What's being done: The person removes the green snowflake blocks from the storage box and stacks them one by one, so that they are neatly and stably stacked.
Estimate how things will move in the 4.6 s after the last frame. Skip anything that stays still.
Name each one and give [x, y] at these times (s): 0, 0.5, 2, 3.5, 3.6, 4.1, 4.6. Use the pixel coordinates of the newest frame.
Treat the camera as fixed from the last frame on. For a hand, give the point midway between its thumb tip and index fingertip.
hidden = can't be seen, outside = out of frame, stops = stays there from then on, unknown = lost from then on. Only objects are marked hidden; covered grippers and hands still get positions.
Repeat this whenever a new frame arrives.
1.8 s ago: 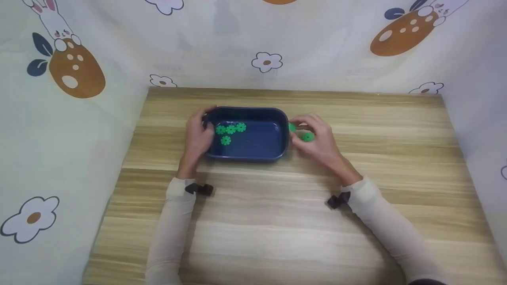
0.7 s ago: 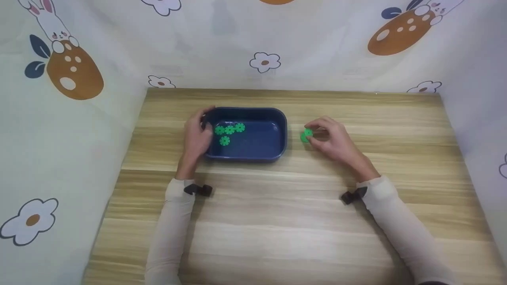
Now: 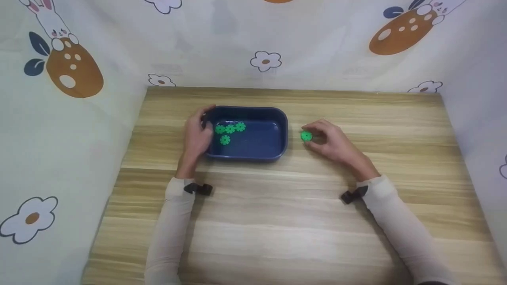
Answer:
right hand: [301, 139] [303, 139] [301, 137] [246, 129] [244, 129] [235, 134] [234, 135]

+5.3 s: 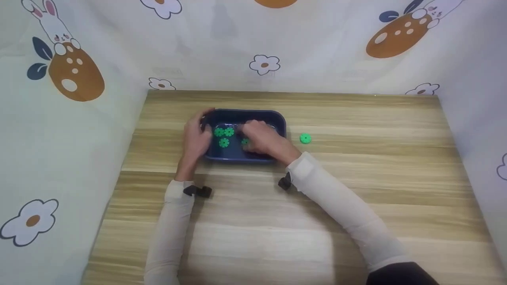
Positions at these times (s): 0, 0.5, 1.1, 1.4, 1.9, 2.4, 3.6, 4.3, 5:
green snowflake block: [245, 142] [247, 143] [249, 137] [256, 135] [277, 130] [292, 131] [305, 137] stops
right hand: [238, 143] [238, 145] [243, 139] [251, 138] [271, 134] [288, 135] [299, 141] stops

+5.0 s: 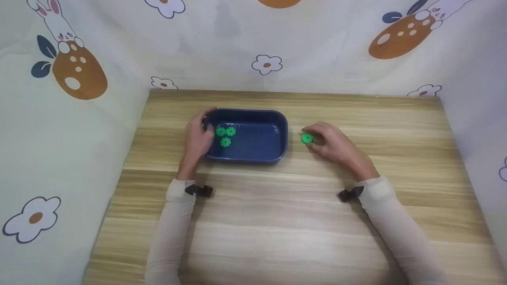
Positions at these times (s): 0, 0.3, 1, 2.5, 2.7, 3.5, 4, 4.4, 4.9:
green snowflake block: [231, 131] [231, 131] [231, 131] [231, 131] [231, 131] [232, 135] [236, 139] [240, 139] [242, 142]
right hand: [302, 141] [302, 141] [295, 136] [231, 144] [227, 147] [226, 148] [229, 143] [233, 139] [238, 144]

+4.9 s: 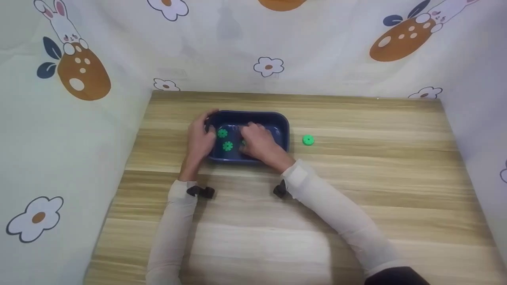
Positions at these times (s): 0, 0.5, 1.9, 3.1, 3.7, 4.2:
green snowflake block: [244, 143] [255, 133] [305, 135] [309, 138] stops
right hand: [240, 145] [246, 134] [300, 138] [303, 142] stops

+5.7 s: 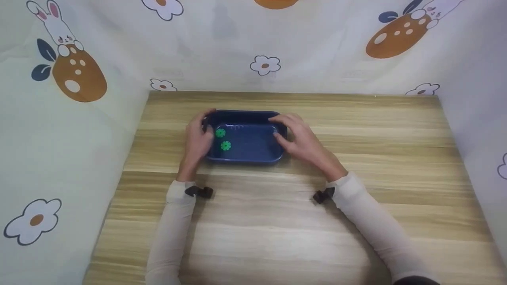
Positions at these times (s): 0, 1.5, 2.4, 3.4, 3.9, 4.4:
green snowflake block: [226, 146] [226, 146] [227, 149] [237, 147] [240, 142] [248, 138]
right hand: [269, 129] [225, 148] [222, 152] [235, 152] [236, 146] [243, 143]

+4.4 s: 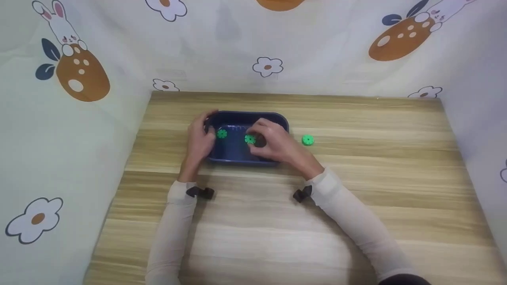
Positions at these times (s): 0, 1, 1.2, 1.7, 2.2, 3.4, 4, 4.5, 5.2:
green snowflake block: [250, 139] [274, 141] [280, 141] [294, 140] [309, 135] [308, 139] [308, 139] [308, 139] hidden
right hand: [245, 144] [270, 144] [275, 144] [290, 144] [305, 137] [303, 142] [304, 142] [303, 142] [280, 127]

